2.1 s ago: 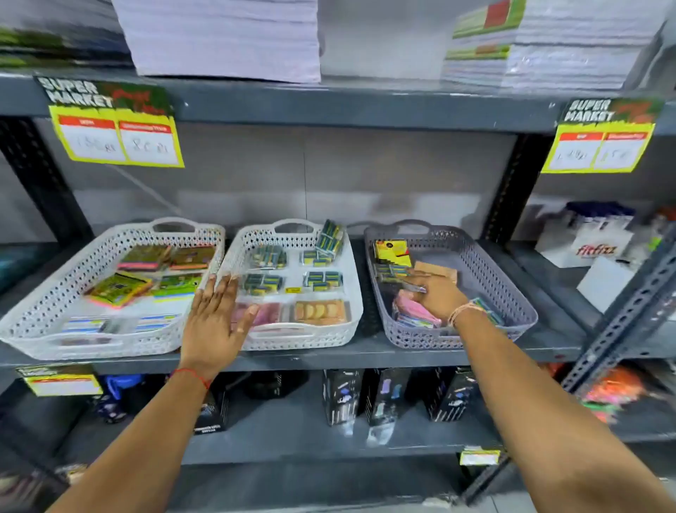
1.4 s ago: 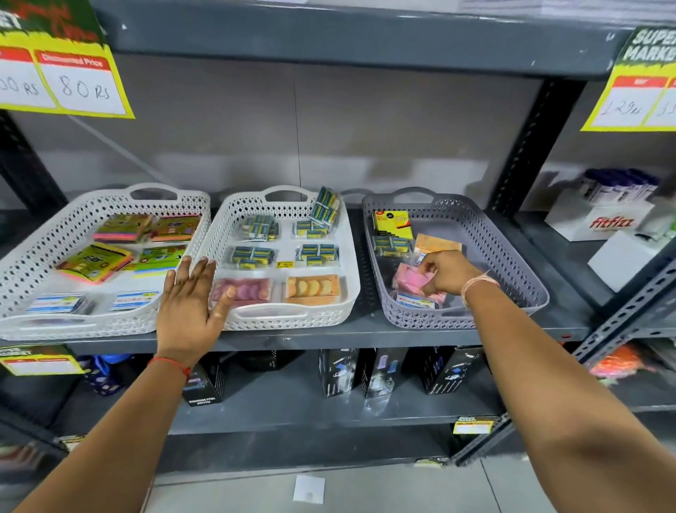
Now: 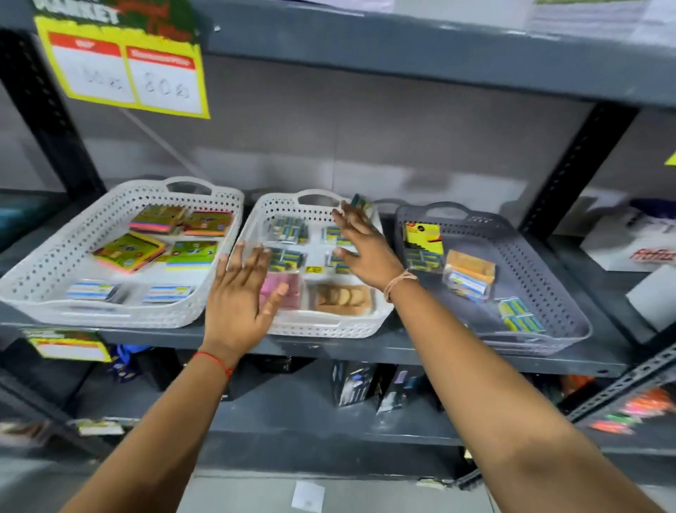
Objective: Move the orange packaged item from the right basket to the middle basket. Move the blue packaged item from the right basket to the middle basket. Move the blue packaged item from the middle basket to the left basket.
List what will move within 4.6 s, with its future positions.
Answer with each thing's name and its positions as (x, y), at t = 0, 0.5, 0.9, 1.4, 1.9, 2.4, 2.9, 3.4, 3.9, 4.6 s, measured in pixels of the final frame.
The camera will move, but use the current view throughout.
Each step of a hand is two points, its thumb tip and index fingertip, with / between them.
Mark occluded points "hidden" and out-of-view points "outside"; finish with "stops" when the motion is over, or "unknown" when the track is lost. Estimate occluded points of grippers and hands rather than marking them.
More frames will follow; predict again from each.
orange packaged item: (471, 265) (468, 263) (469, 244) (343, 283) (342, 286) (349, 288) stops
clear pin box with blue label: (466, 283) (466, 283) (466, 283) (466, 283) (466, 283) (461, 282) (421, 222) (158, 228) (87, 276) (98, 277)
left hand: (285, 276)/(263, 256) (300, 288)/(277, 268) (300, 287)/(276, 268) (261, 281)/(232, 259) (251, 284)/(219, 276) (250, 284)/(218, 274) (229, 282)/(202, 268) (17, 297)/outside (19, 300)/(17, 263) (98, 266)/(84, 240)
right hand: (337, 249)/(339, 213) (483, 267)/(477, 255) (477, 253)/(473, 244) (364, 296)/(350, 261) (352, 302)/(346, 254) (465, 300)/(469, 277) (417, 243)/(428, 226) (161, 252)/(174, 233) (85, 296)/(103, 267) (154, 250)/(170, 212)

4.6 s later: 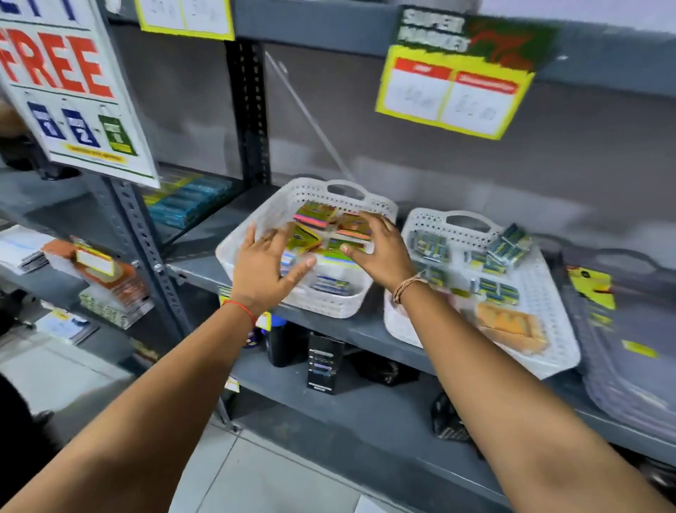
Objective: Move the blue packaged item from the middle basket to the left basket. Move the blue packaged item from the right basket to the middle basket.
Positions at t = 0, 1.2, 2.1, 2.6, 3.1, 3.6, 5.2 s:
clear pin box with blue label: hidden (644, 314) (334, 276) (340, 277) stops
green and blue striped pack: (602, 320) (602, 320) (602, 320) (602, 320) (603, 329) (605, 337) (447, 273)
left hand: (315, 254)/(293, 227) (481, 313)/(435, 289) (271, 251)/(242, 235) (328, 224)/(298, 207) (476, 299)/(435, 275) (481, 298)/(438, 274) (538, 341)/(476, 313)
right hand: (343, 246)/(359, 215) (638, 338)/(643, 320) (334, 288)/(341, 268) (371, 261)/(386, 211) (595, 301)/(589, 283) (618, 360)/(599, 329) unknown

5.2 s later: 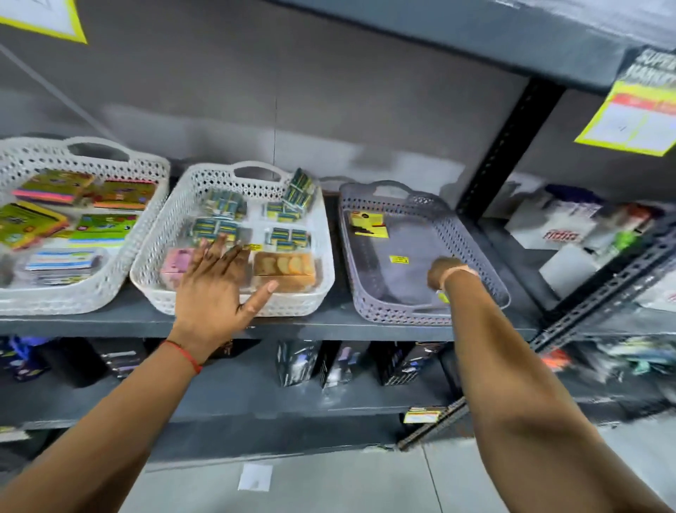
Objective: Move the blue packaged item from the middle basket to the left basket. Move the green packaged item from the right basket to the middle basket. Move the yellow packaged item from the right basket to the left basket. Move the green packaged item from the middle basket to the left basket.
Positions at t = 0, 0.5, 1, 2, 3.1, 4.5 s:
green and blue striped pack: hidden (398, 234) (283, 235) stops
yellow sticky note pack: (369, 224) (369, 224) (369, 224) (367, 249) (92, 223) (97, 224)
left hand: (277, 276)/(239, 263) (249, 271)/(219, 260) (201, 265)/(168, 249) (200, 262)/(173, 254) outside (175, 269)/(149, 254)

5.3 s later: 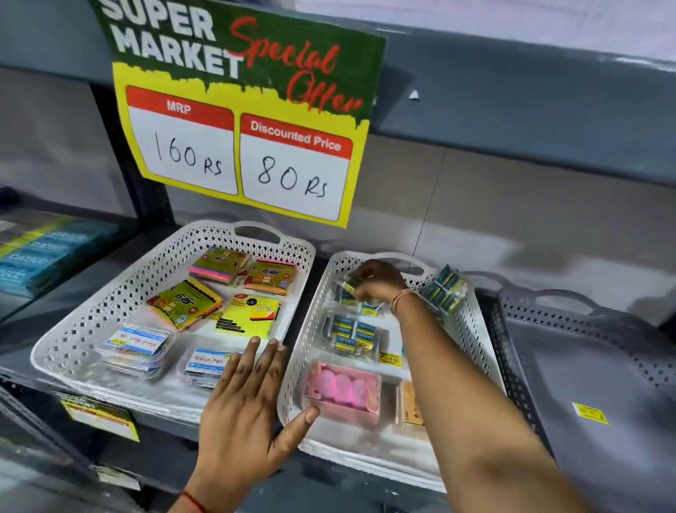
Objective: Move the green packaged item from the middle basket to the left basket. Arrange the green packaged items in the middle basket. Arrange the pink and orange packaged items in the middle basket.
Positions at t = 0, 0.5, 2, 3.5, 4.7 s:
pink packaged item: (343, 389) (343, 389) (343, 389) (358, 387) (322, 385)
orange packaged item: (411, 405) (411, 405) (411, 405) (427, 408) (380, 407)
clear pin box with blue label: (137, 342) (137, 342) (137, 342) (137, 342) (157, 346)
green and blue striped pack: (445, 290) (452, 281) (411, 308) (422, 307) (422, 307)
left hand: (312, 393)/(279, 359) (312, 392)/(278, 358) (355, 319)/(369, 284) (344, 421)/(355, 376) (127, 375)/(173, 332)
right hand: (360, 296)/(354, 287) (408, 292)/(385, 273) (424, 326)/(418, 289) (440, 441)/(434, 397) (217, 395)/(234, 354)

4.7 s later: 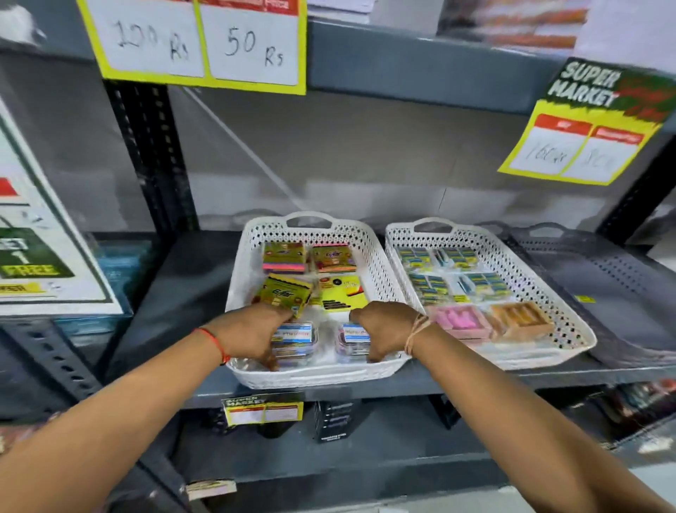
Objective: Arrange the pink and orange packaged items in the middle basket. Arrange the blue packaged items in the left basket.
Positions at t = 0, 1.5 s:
left hand: (280, 367)/(293, 322) (253, 238)/(296, 281)
right hand: (369, 356)/(359, 324) (322, 243)/(311, 277)

